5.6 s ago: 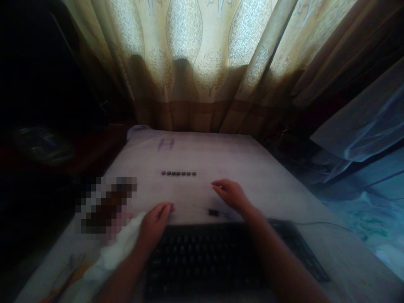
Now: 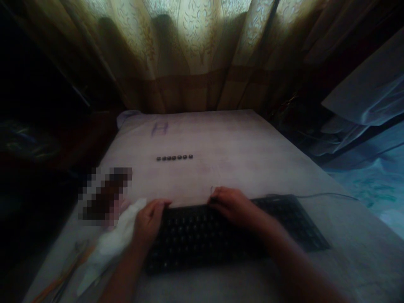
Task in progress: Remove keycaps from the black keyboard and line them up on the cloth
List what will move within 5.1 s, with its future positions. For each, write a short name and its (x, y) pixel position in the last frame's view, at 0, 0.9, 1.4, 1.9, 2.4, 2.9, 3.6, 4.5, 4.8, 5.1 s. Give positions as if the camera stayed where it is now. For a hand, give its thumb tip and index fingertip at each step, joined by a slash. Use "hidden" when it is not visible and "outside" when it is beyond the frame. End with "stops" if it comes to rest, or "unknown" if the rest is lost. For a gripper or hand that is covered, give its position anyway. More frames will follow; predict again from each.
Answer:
wire keycap puller with black handle: (213, 200) (216, 195) (228, 184) (224, 186) (220, 194) (216, 199) (228, 179) (227, 184) stops
left hand: (163, 201)/(169, 204) (163, 201)/(170, 205) (163, 202)/(170, 205) (202, 218)/(200, 203) (204, 213)/(206, 209) (199, 211)/(199, 212) (189, 205)/(191, 203) (167, 192)/(168, 193) stops
right hand: (211, 205)/(209, 207) (213, 200)/(215, 208) (219, 190)/(217, 196) (216, 193)/(212, 199) (211, 200)/(207, 206) (206, 206)/(202, 209) (222, 186)/(222, 192) (217, 206)/(210, 205) (213, 209)/(207, 208) (214, 203)/(209, 200)

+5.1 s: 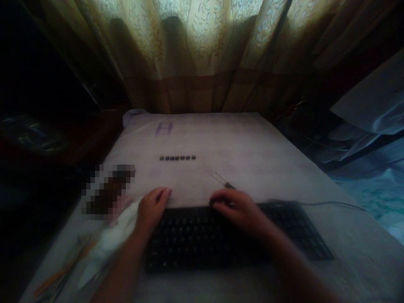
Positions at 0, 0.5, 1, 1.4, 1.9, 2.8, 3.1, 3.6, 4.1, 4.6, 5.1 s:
small black keycap: (213, 202) (214, 200) (212, 185) (210, 162) (209, 161) (204, 162) (202, 166) (204, 163) (206, 162) (203, 159) (202, 161)
right hand: (215, 205)/(211, 202) (217, 204)/(213, 198) (215, 188)/(211, 185) (212, 163)/(209, 161) (214, 163)/(206, 160) (206, 163)/(203, 162) (207, 161)/(203, 159) (203, 162)/(203, 165) (207, 163)/(206, 161) (205, 161)/(203, 160) (202, 163)/(204, 162)

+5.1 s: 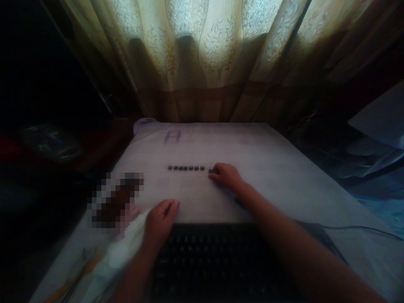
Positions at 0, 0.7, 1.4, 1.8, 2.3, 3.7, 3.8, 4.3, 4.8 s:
small black keycap: (211, 171) (211, 171) (211, 173) (211, 173) (211, 173) (206, 192) (207, 190) (212, 165) (208, 168)
right hand: (212, 174)/(213, 173) (211, 174)/(213, 173) (214, 174)/(211, 172) (213, 174)/(210, 172) (214, 174)/(210, 172) (213, 198)/(206, 189) (213, 194)/(203, 187) (214, 167)/(212, 165) (211, 169)/(208, 167)

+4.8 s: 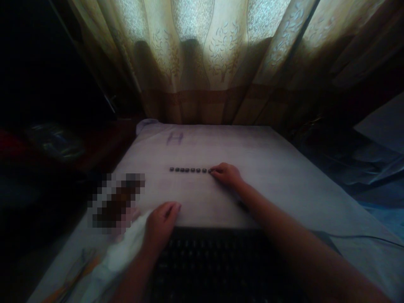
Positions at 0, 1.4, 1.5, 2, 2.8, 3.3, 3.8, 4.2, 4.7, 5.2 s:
wire keycap puller with black handle: (242, 206) (242, 206) (243, 206) (255, 195) (243, 217) (238, 225) (242, 219) (246, 221) (263, 206) (264, 214)
left hand: (177, 206)/(180, 207) (178, 206)/(180, 208) (178, 206)/(180, 208) (179, 205)/(179, 206) (179, 205)/(179, 206) (179, 205)/(179, 206) (179, 206)/(179, 206) (178, 206)/(180, 207) (179, 206)/(180, 207) (206, 226)/(206, 218)
right hand: (213, 172)/(210, 169) (242, 203)/(244, 201) (249, 210)/(250, 206) (250, 202)/(247, 199) (239, 224)/(235, 224) (235, 230)/(231, 231) (237, 225)/(234, 229) (241, 225)/(236, 229) (254, 208)/(252, 210) (253, 216)/(252, 218)

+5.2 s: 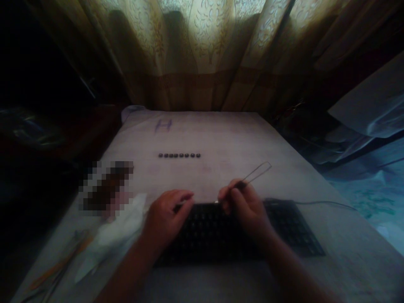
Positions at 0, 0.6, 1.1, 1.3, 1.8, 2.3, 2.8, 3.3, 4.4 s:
wire keycap puller with black handle: (239, 186) (238, 190) (226, 207) stops
small black keycap: (218, 205) (210, 209) (204, 208) (204, 208) (205, 208) (211, 159) (204, 155) stops
left hand: (190, 201)/(192, 196) (208, 216)/(211, 210) (204, 212)/(204, 205) (204, 212)/(205, 204) (203, 210)/(212, 202) (176, 192)/(179, 186) (172, 190)/(175, 188) stops
right hand: (231, 189)/(230, 191) (230, 193)/(225, 191) (230, 212)/(226, 210) (223, 208)/(216, 201) (209, 215)/(202, 206) (213, 161)/(210, 159) (206, 155)/(204, 155) (204, 155)/(203, 156) (216, 163)/(213, 162)

